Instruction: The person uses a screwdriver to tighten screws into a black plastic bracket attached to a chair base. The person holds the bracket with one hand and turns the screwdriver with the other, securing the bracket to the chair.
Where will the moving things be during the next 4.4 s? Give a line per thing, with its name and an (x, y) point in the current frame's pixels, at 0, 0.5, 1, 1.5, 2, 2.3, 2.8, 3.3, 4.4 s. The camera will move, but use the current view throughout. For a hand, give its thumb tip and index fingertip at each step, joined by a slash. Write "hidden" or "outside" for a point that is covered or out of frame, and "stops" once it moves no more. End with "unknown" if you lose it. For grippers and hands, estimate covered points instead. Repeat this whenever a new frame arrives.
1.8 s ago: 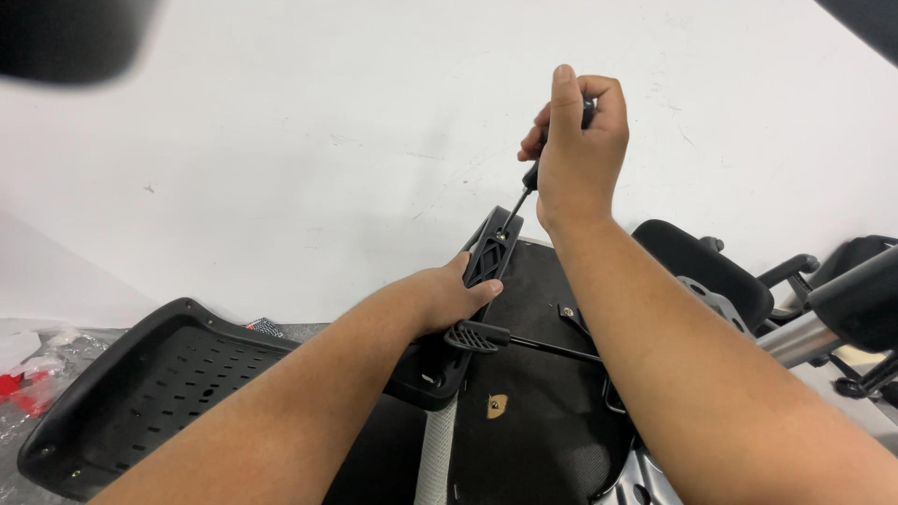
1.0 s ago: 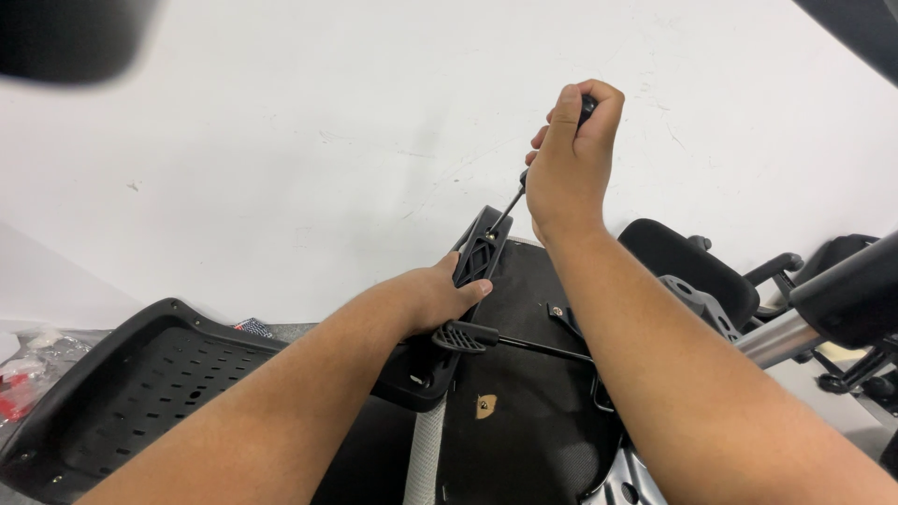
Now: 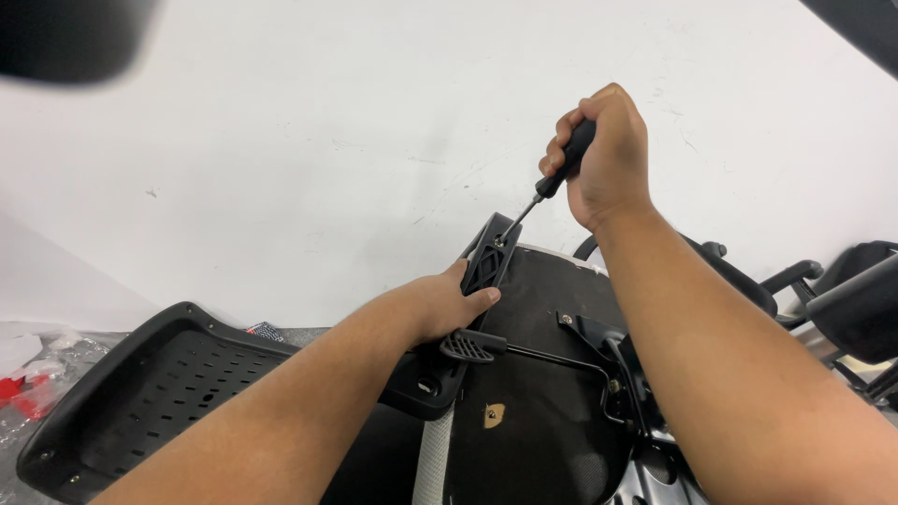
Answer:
black-handled screwdriver: (553, 181) (540, 187) (548, 198) (545, 188) (531, 174) (539, 183) (523, 174) (547, 174) (556, 190)
right hand: (590, 101)/(589, 117) (569, 103)/(574, 130) (591, 118)/(593, 140) (606, 75)/(583, 131) (536, 82)/(556, 104) (576, 84)/(568, 120) (563, 68)/(538, 106) (573, 75)/(582, 100) (589, 100)/(593, 117)

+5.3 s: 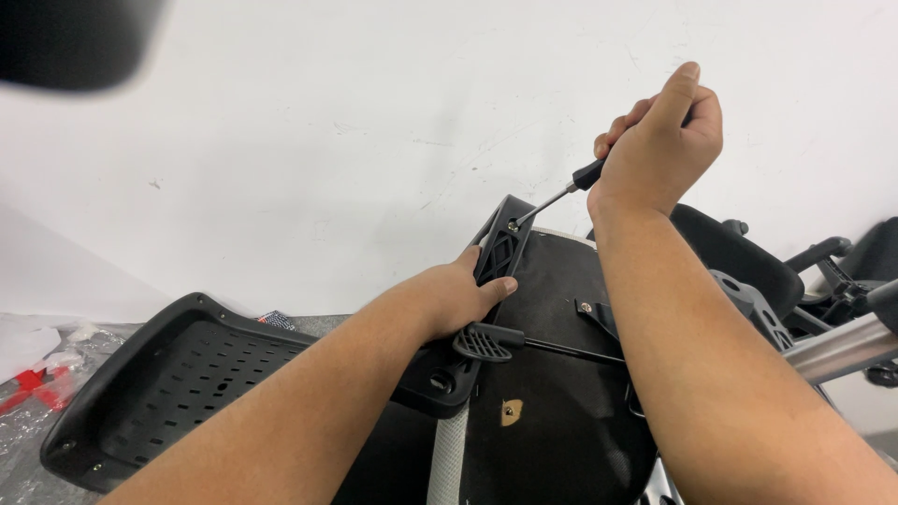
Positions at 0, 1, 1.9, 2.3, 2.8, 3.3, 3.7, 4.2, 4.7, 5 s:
black-handled screwdriver: (592, 173) (550, 162) (555, 165) (552, 160) (553, 158) (542, 163) (530, 159) (550, 161) (566, 175) (567, 181)
right hand: (693, 65)/(654, 102) (562, 55)/(572, 87) (594, 49)/(592, 99) (592, 43)/(576, 97) (585, 35)/(597, 80) (574, 20)/(571, 94) (522, 49)/(550, 73) (573, 54)/(582, 81) (578, 117)/(605, 141) (582, 131)/(631, 125)

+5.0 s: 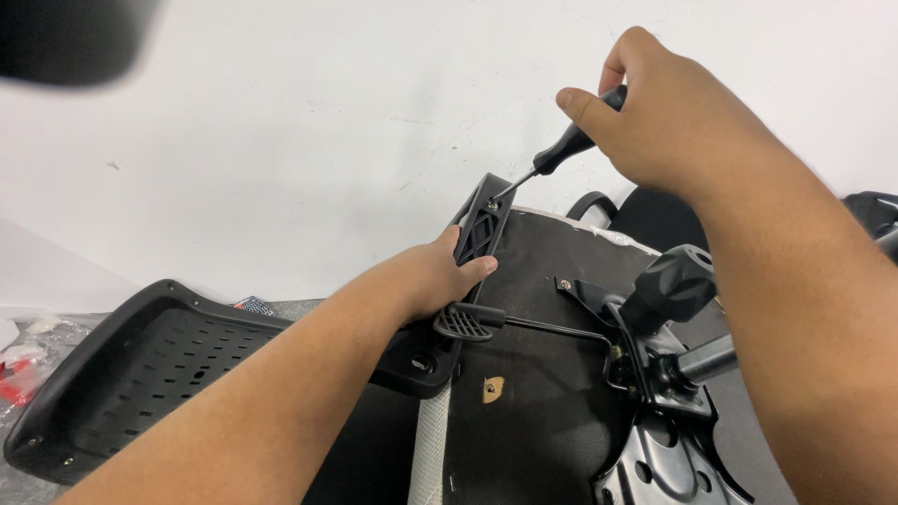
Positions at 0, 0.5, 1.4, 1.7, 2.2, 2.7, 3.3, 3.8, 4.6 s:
black-handled screwdriver: (556, 154) (554, 143) (545, 146) (551, 150) (548, 145) (567, 123) (553, 143) (551, 144) (545, 142)
right hand: (570, 101)/(620, 94) (571, 91)/(597, 83) (575, 100)/(581, 101) (574, 90)/(585, 104) (585, 107)/(578, 100) (588, 76)/(606, 86) (576, 98)/(597, 112) (576, 100)/(595, 110) (570, 88)/(574, 95)

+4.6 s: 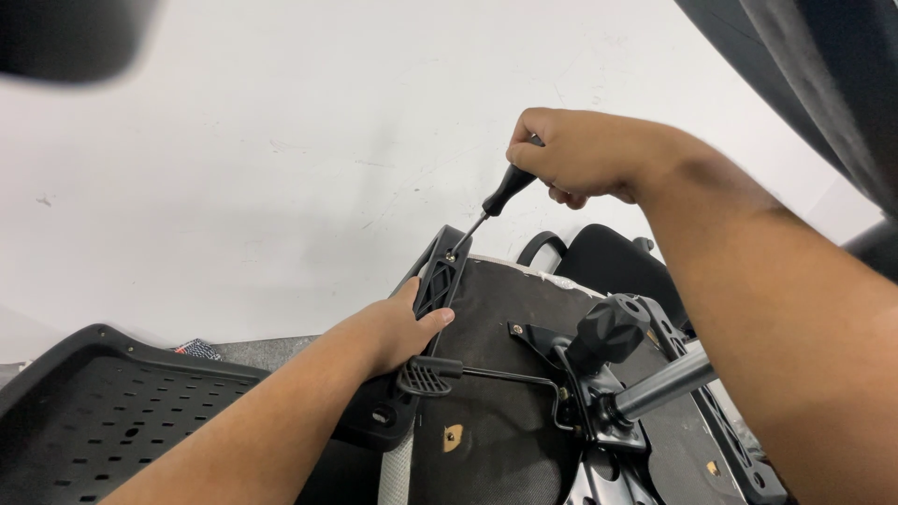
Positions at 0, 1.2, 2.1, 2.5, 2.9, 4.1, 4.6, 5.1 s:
black-handled screwdriver: (498, 199) (494, 199) (504, 199) (503, 201) (500, 200) (487, 195) (491, 202) (526, 264)
right hand: (519, 157)/(523, 160) (512, 161)/(515, 169) (522, 179)/(524, 167) (522, 176)/(523, 168) (522, 176)/(520, 169) (500, 180)/(489, 169) (538, 181)/(495, 185) (551, 291)/(555, 271)

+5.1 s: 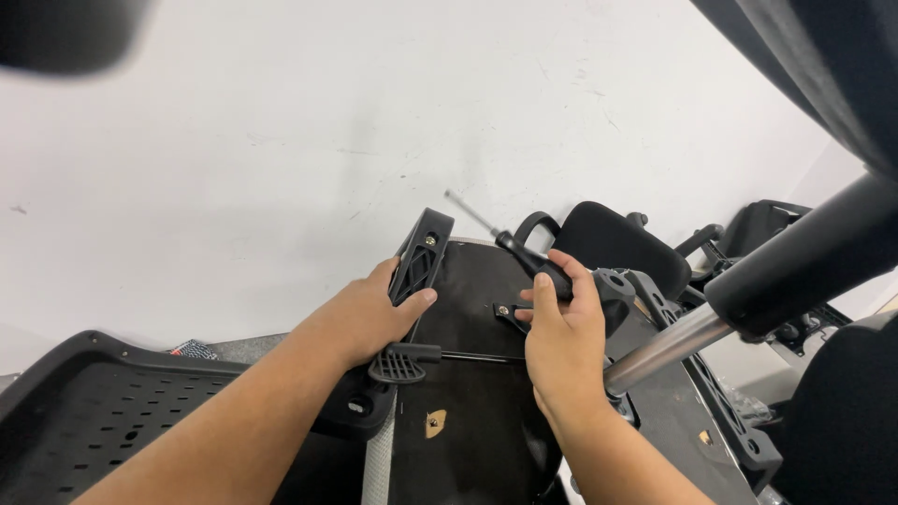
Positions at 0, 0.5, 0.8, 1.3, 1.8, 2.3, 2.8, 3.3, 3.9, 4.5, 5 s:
black-handled screwdriver: (515, 248) (508, 259) (510, 256) (514, 255) (516, 250) (517, 252) (520, 253) (522, 253) (542, 262) (531, 178) (519, 185)
left hand: (427, 297)/(388, 263) (429, 243)/(420, 243) (422, 239)/(415, 238) (426, 246)/(417, 244) (427, 241)/(430, 239) (431, 243)/(395, 191) (436, 248)/(413, 180) (432, 242)/(386, 194) (433, 239)/(430, 257) (437, 241)/(426, 256) (438, 243)/(421, 256)
right hand: (541, 275)/(546, 254) (544, 281)/(541, 266) (548, 281)/(543, 265) (548, 282)/(546, 265) (557, 281)/(551, 263) (557, 276)/(555, 261) (548, 282)/(552, 262) (550, 282)/(559, 260) (567, 276)/(603, 247) (565, 156)/(587, 140) (546, 155)/(561, 149)

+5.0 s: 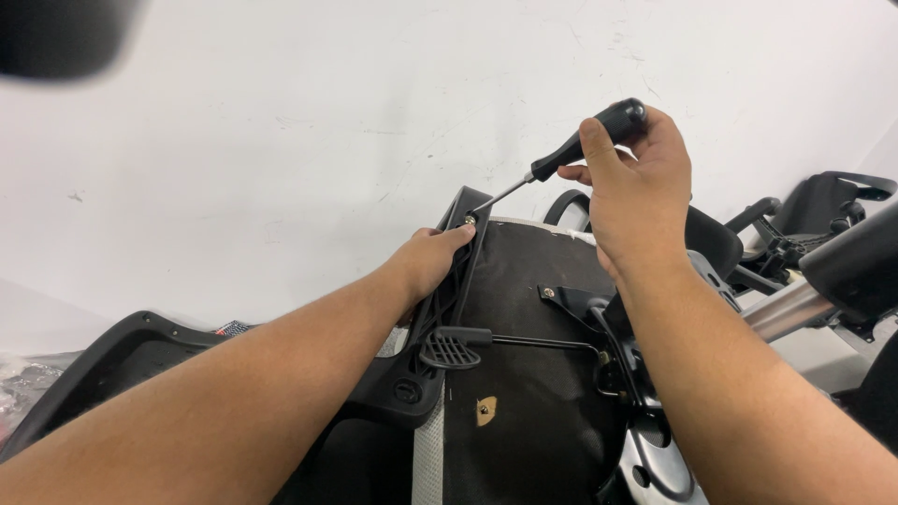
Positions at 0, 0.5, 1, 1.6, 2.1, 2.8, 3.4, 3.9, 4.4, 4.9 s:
black-handled screwdriver: (556, 160) (545, 157) (547, 157) (519, 144) (504, 143) (499, 147) (509, 149) (508, 155) stops
right hand: (586, 124)/(601, 117) (568, 119)/(586, 108) (572, 119)/(586, 110) (526, 114)/(545, 68) (515, 77)/(527, 84) (524, 87)/(505, 91) (529, 86)/(526, 97) (522, 109)/(508, 105) (530, 141)/(507, 138) (517, 96)/(522, 108)

